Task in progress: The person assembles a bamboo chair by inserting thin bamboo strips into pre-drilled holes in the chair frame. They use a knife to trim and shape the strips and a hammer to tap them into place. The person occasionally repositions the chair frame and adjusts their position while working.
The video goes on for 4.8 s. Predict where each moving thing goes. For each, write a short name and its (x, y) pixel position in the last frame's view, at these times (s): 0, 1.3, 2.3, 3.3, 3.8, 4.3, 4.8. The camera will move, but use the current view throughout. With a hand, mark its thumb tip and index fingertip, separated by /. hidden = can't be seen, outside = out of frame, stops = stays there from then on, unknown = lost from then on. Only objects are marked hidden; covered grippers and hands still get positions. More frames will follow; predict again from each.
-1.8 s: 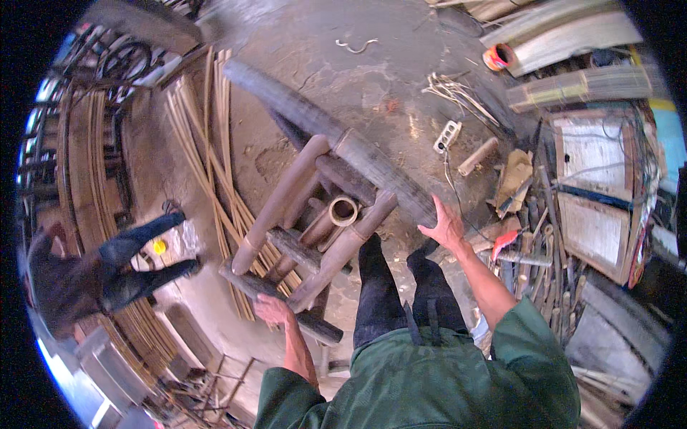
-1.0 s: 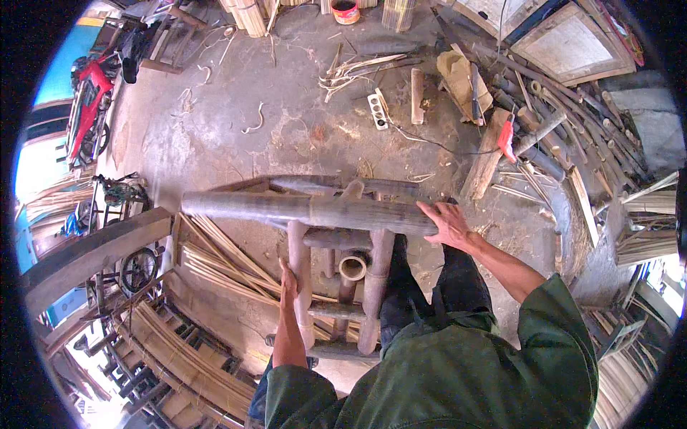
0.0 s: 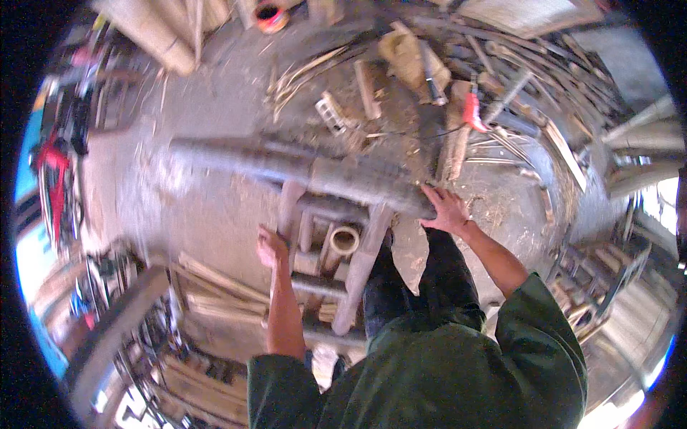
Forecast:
bamboo chair frame: (324, 227) (310, 235) (319, 205) (313, 220) (325, 225) (325, 225) (332, 229)
curved wooden club mallet: (529, 174) (529, 174) (529, 174) (506, 216) (470, 273) (431, 215) (382, 109)
left hand: (261, 225)/(267, 234) (359, 268)/(331, 252) (400, 200)/(388, 203) (412, 197)/(396, 199) (465, 273)/(448, 257) (429, 229)/(411, 218) (304, 198)/(313, 205)
right hand: (424, 222)/(426, 185) (417, 216)/(417, 178) (504, 193)/(507, 189) (503, 215)/(498, 211) (480, 263)/(465, 252) (458, 254)/(464, 215) (417, 151)/(421, 126)

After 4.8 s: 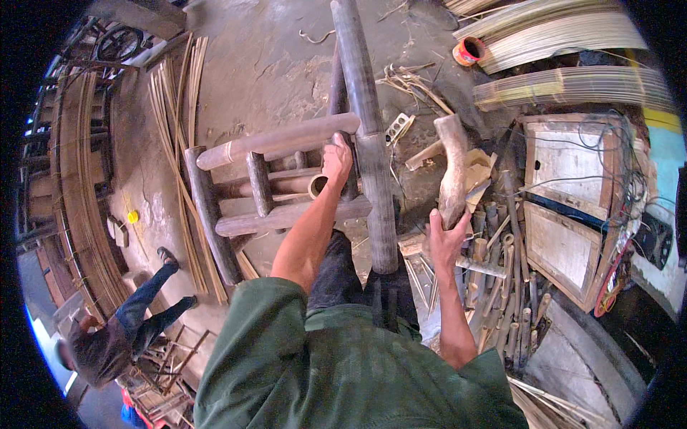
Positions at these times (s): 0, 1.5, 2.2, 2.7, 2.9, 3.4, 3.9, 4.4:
bamboo chair frame: (306, 172) (304, 171) (309, 158) (301, 164) (299, 163) (302, 162) (301, 158) (302, 164)
curved wooden club mallet: (453, 172) (421, 167) (196, 210) (201, 241) (200, 226) (178, 154) (186, 146) (196, 200)
left hand: (339, 134)/(331, 145) (341, 127)/(345, 143) (233, 262)/(236, 264) stops
right hand: (436, 210)/(454, 205) (416, 191)/(424, 182) (210, 204)/(184, 198) (195, 231)/(190, 238) (194, 217)/(186, 225) (181, 147)/(177, 149) (178, 144)/(173, 149) (192, 194)/(182, 201)

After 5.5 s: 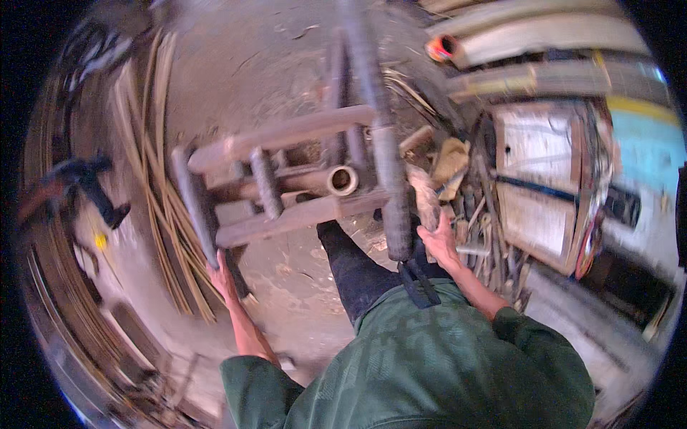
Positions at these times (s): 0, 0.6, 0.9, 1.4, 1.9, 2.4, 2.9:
bamboo chair frame: (306, 172) (324, 160) (323, 134) (311, 141) (313, 135) (322, 153) (317, 173)
curved wooden club mallet: (424, 197) (427, 227) (417, 220) (411, 181) stops
red electric drill: (430, 234) (430, 234) (430, 234) (430, 234) (424, 239) (447, 239) (450, 244)
left hand: (220, 253)/(212, 259) (389, 168)/(364, 143) (394, 173)/(389, 150) (396, 168)/(384, 150) (395, 170)/(386, 158) (410, 181)/(407, 173) (435, 207)/(438, 214)
right hand: (421, 229)/(442, 207) (421, 241)/(431, 238) (410, 226)/(418, 227) (410, 201)/(416, 202) (417, 235)/(422, 242) (449, 247)/(443, 242) (462, 274)/(456, 238)

